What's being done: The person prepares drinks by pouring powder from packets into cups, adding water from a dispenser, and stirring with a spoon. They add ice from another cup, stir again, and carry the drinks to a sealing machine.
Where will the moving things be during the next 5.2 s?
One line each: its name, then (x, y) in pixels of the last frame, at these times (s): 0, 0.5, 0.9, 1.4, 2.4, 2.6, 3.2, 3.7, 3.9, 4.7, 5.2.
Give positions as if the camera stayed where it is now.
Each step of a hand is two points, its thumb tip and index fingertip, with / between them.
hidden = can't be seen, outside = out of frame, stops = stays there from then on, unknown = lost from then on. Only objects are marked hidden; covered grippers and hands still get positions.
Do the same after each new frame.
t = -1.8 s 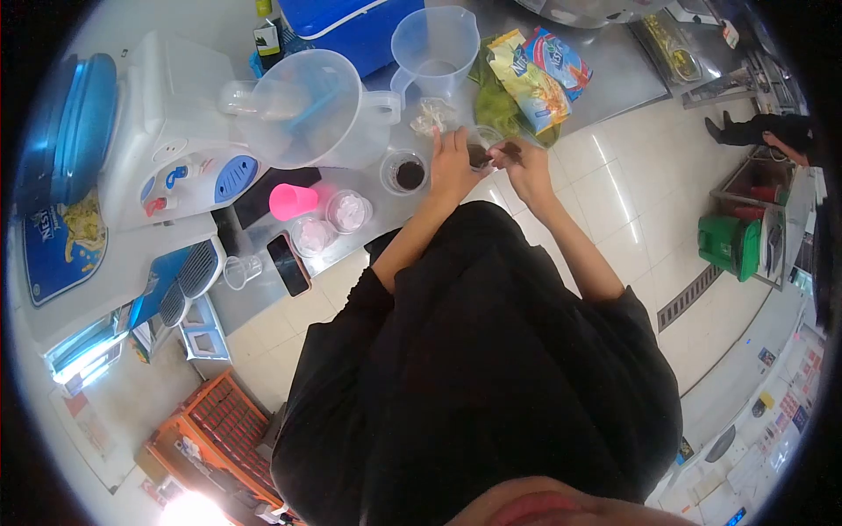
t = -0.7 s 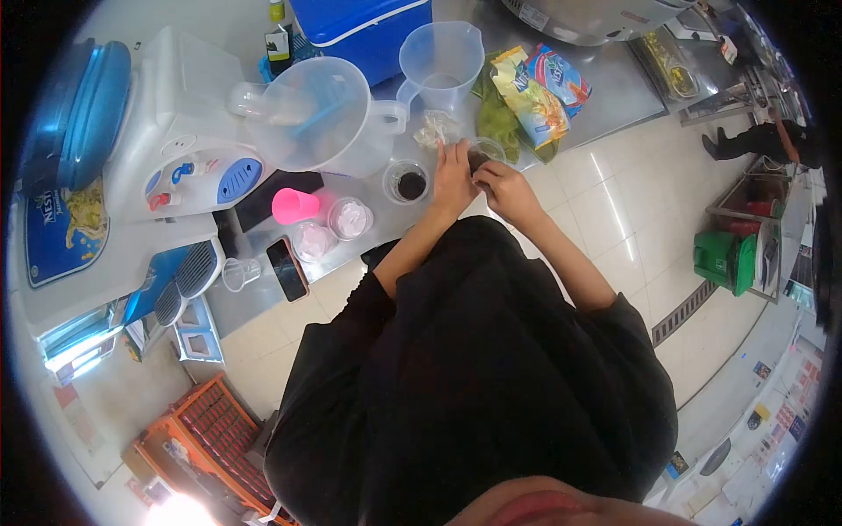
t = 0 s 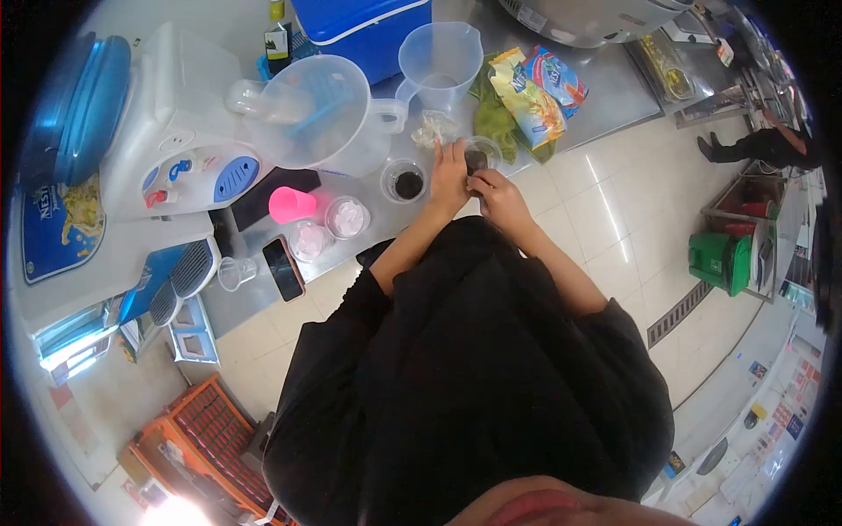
clear plastic cup of tea: (479, 156) (477, 155) (474, 158) (475, 156) (481, 156) (482, 157) (482, 162) (464, 163) (459, 163) (290, 257) (216, 196)
long black spoon: (493, 176) (485, 195) (494, 160) (497, 166) (503, 178) (502, 185) (509, 182) (518, 190) (517, 186) (464, 137) (437, 146)
left hand: (473, 175)/(464, 139) (477, 177)/(463, 136) (481, 174)/(460, 135) (478, 176)/(460, 135) (488, 173)/(465, 131) (491, 178)/(466, 134) (493, 186)/(467, 136) (483, 184)/(442, 131) (481, 185)/(439, 132) (321, 259)/(257, 243) (230, 187)/(200, 184)
right hand: (479, 187)/(471, 177) (482, 189)/(475, 178) (480, 162)/(480, 156) (490, 177)/(477, 169) (511, 190)/(507, 178) (494, 183)/(489, 172) (515, 197)/(506, 185) (555, 217)/(541, 205) (562, 207)/(544, 196) (483, 157)/(476, 155) (164, 193)/(115, 190)

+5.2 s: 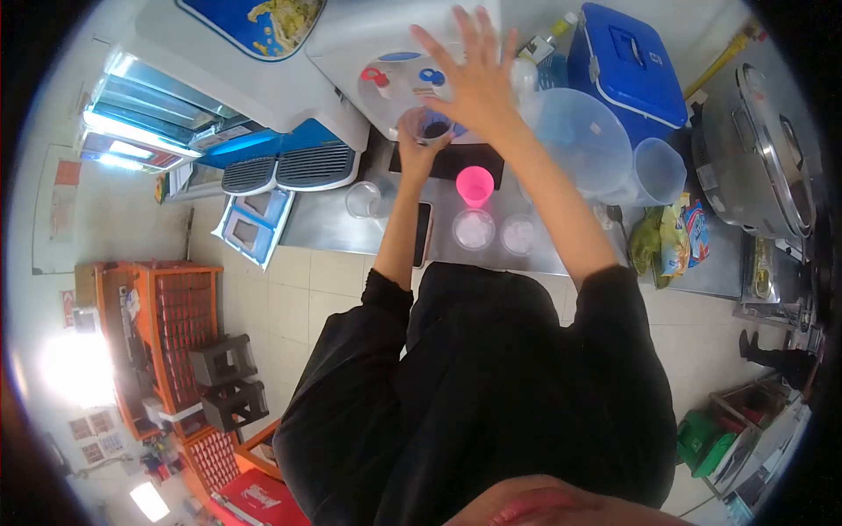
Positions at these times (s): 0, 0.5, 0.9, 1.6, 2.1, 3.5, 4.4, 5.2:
clear plastic cup of tea: (430, 128) (437, 113) (444, 114) (447, 117) (446, 117) (446, 114) (416, 138) (444, 194)
left hand: (452, 132)/(421, 105) (456, 121)/(429, 89) (462, 125)/(438, 90) (464, 130)/(441, 95) (463, 130)/(441, 96) (465, 123)/(435, 92) (433, 153)/(408, 117) (456, 221)/(445, 160)
right hand: (433, 84)/(415, 29) (416, 69)/(389, 19) (413, 66)/(389, 18) (418, 66)/(388, 18) (423, 65)/(387, 17) unknown

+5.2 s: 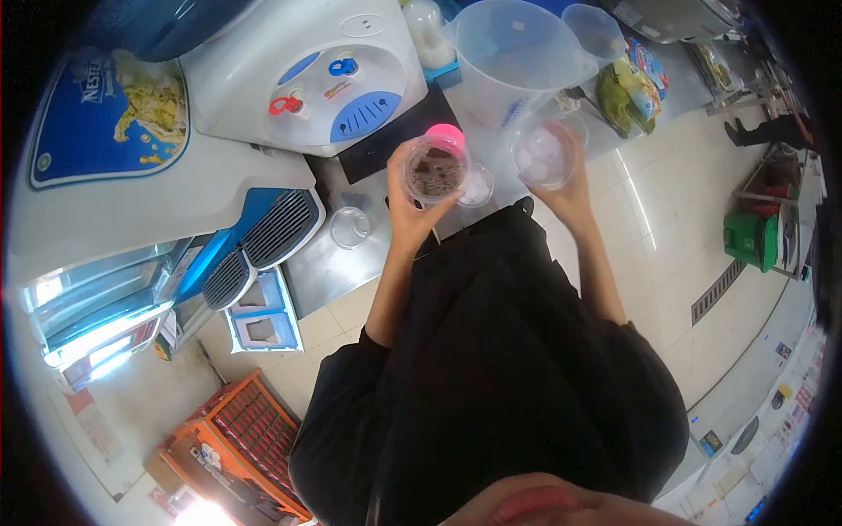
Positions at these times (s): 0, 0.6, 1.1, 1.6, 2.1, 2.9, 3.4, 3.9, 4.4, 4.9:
clear plastic cup of tea: (434, 172) (482, 175) (465, 177) (450, 184) (434, 181) (474, 166) (594, 153) (637, 119) (640, 105) (616, 123)
long black spoon: (593, 108) (593, 108) (593, 108) (593, 108) (593, 108) (593, 108) (606, 100) (699, 114) (669, 100) (610, 99)
clear plastic cup for ice: (542, 155) (525, 137) (501, 137) (476, 126) (531, 127) (485, 136) stops
left hand: (463, 191)/(414, 139) (509, 201)/(470, 134) (494, 205)/(451, 138) (480, 208)/(430, 141) (462, 200)/(409, 147) (511, 185)/(453, 130) (617, 177)/(583, 118) (657, 141)/(630, 86) (659, 125)/(623, 64) (623, 134)/(615, 94)
right hand: (525, 171)/(553, 120) (551, 144)/(516, 98) (529, 130)/(478, 112) (479, 146)/(433, 157) (507, 145)/(538, 96) (610, 143)/(614, 130) (619, 120)/(618, 112) (712, 119)/(709, 114) (680, 116)/(682, 103) (623, 107)/(621, 101)

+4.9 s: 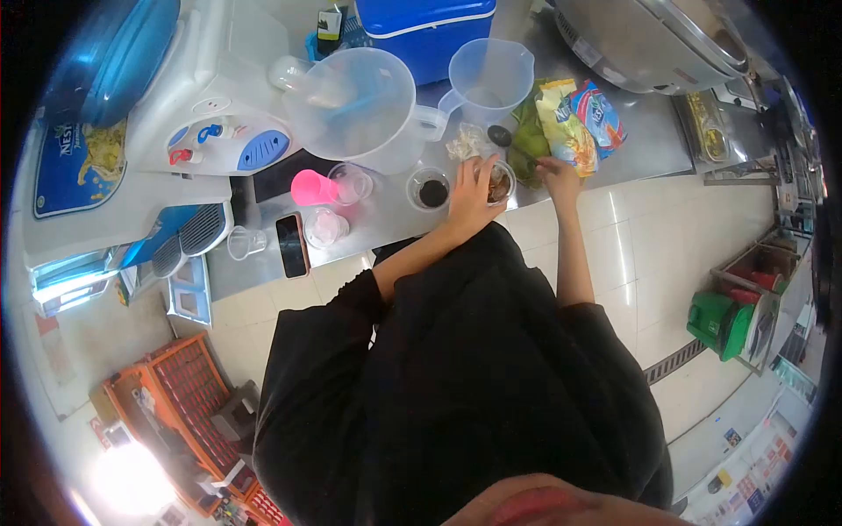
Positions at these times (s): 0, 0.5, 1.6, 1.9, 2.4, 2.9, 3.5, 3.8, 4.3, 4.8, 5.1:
clear plastic cup of tea: (429, 191) (429, 191) (240, 153) (240, 149) (243, 150) (247, 147) (237, 147) stops
long black spoon: (521, 151) (491, 141) hidden hidden hidden hidden hidden hidden hidden hidden hidden
left hand: (503, 198)/(495, 150) (454, 210)/(443, 156) (261, 147)/(217, 139) (260, 147)/(218, 132) (264, 150)/(223, 130) (267, 145)/(227, 133) (256, 142)/(219, 133) stops
right hand: (535, 163)/(535, 156) (525, 148)/(520, 137) (196, 135)/(140, 133) (195, 130)/(139, 122) (184, 139)/(137, 118) (192, 130)/(137, 121) (195, 127)/(139, 119) stops

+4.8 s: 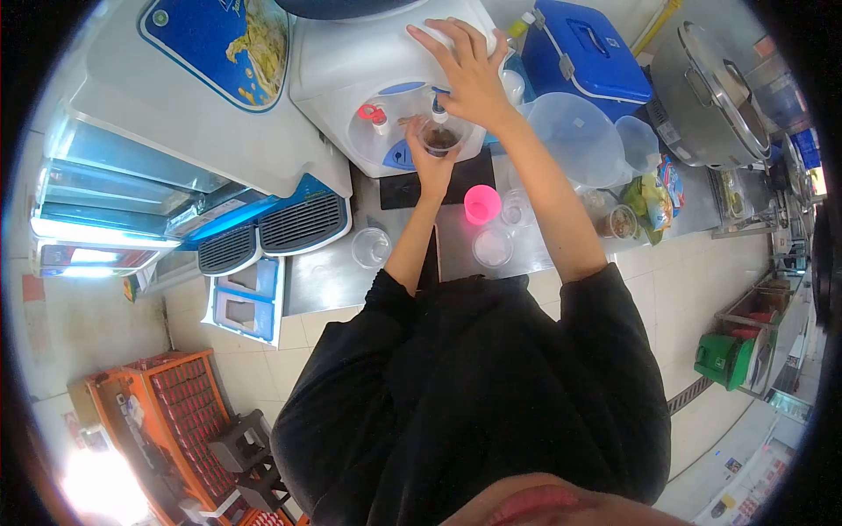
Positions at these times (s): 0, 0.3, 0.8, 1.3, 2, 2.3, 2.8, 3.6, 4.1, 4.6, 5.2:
clear plastic cup of tea: (441, 135) (442, 136) (444, 136) (443, 137) (424, 208) (438, 321) (478, 248) (489, 237) (494, 237) (491, 242) (490, 244)
clear plastic cup for ice: (492, 247) (492, 247) (492, 247) (492, 247) (492, 247) hidden hidden (543, 214) (551, 209) (545, 206) (554, 209)
left hand: (464, 141)/(417, 112) (466, 141)/(419, 112) (467, 141)/(418, 111) (466, 144)/(419, 113) (462, 238)/(370, 161) (489, 394)/(365, 222) (507, 305)/(431, 193) (514, 275)/(464, 190) (515, 273)/(467, 194) (514, 279)/(464, 198) (511, 276)/(460, 197)
right hand: (445, 88)/(411, 33) (445, 88)/(411, 32) (447, 87)/(410, 31) (445, 87)/(411, 32) (537, 259)/(526, 247) (486, 266)/(498, 232) (524, 270)/(545, 222) (571, 225)/(537, 174) (579, 218)/(539, 179) (579, 213)/(531, 188) (557, 217)/(528, 201)

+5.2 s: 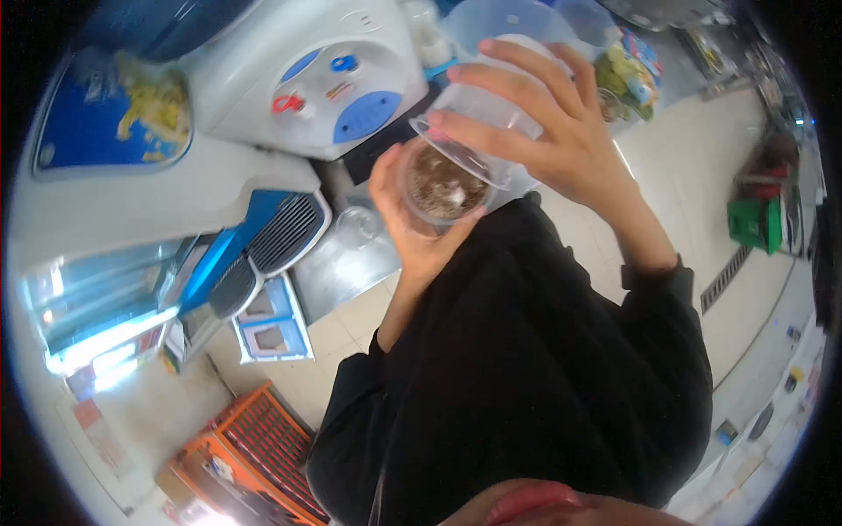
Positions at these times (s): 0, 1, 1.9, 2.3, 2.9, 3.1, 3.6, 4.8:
clear plastic cup of tea: (609, 105) (609, 105) (609, 105) (609, 105) (609, 105) (609, 105) (609, 105) (530, 134)
clear plastic cup of tea: (445, 181) (578, 108) (656, 93) (652, 93) (620, 106) (572, 142) (523, 165) hidden
long black spoon: hidden (595, 78) (727, 69) (711, 57) (664, 66) (653, 90) (622, 95) (620, 89)
clear plastic cup for ice: (487, 112) (570, 118) (570, 118) (570, 118) (570, 118) (570, 118) (570, 118) hidden
left hand: (484, 208)/(389, 145) (599, 130)/(537, 70) (669, 112)/(629, 56) (665, 111)/(621, 55) (633, 118)/(591, 77) (590, 149)/(545, 125) (536, 164)/(497, 156) (359, 94)/(325, 42)
right hand: (502, 120)/(448, 116) (618, 91)/(618, 79) (725, 73)/(717, 57) (733, 53)/(722, 43) (679, 82)/(671, 71) (671, 94)/(661, 85) (636, 105)/(631, 95) (522, 158)/(556, 93)

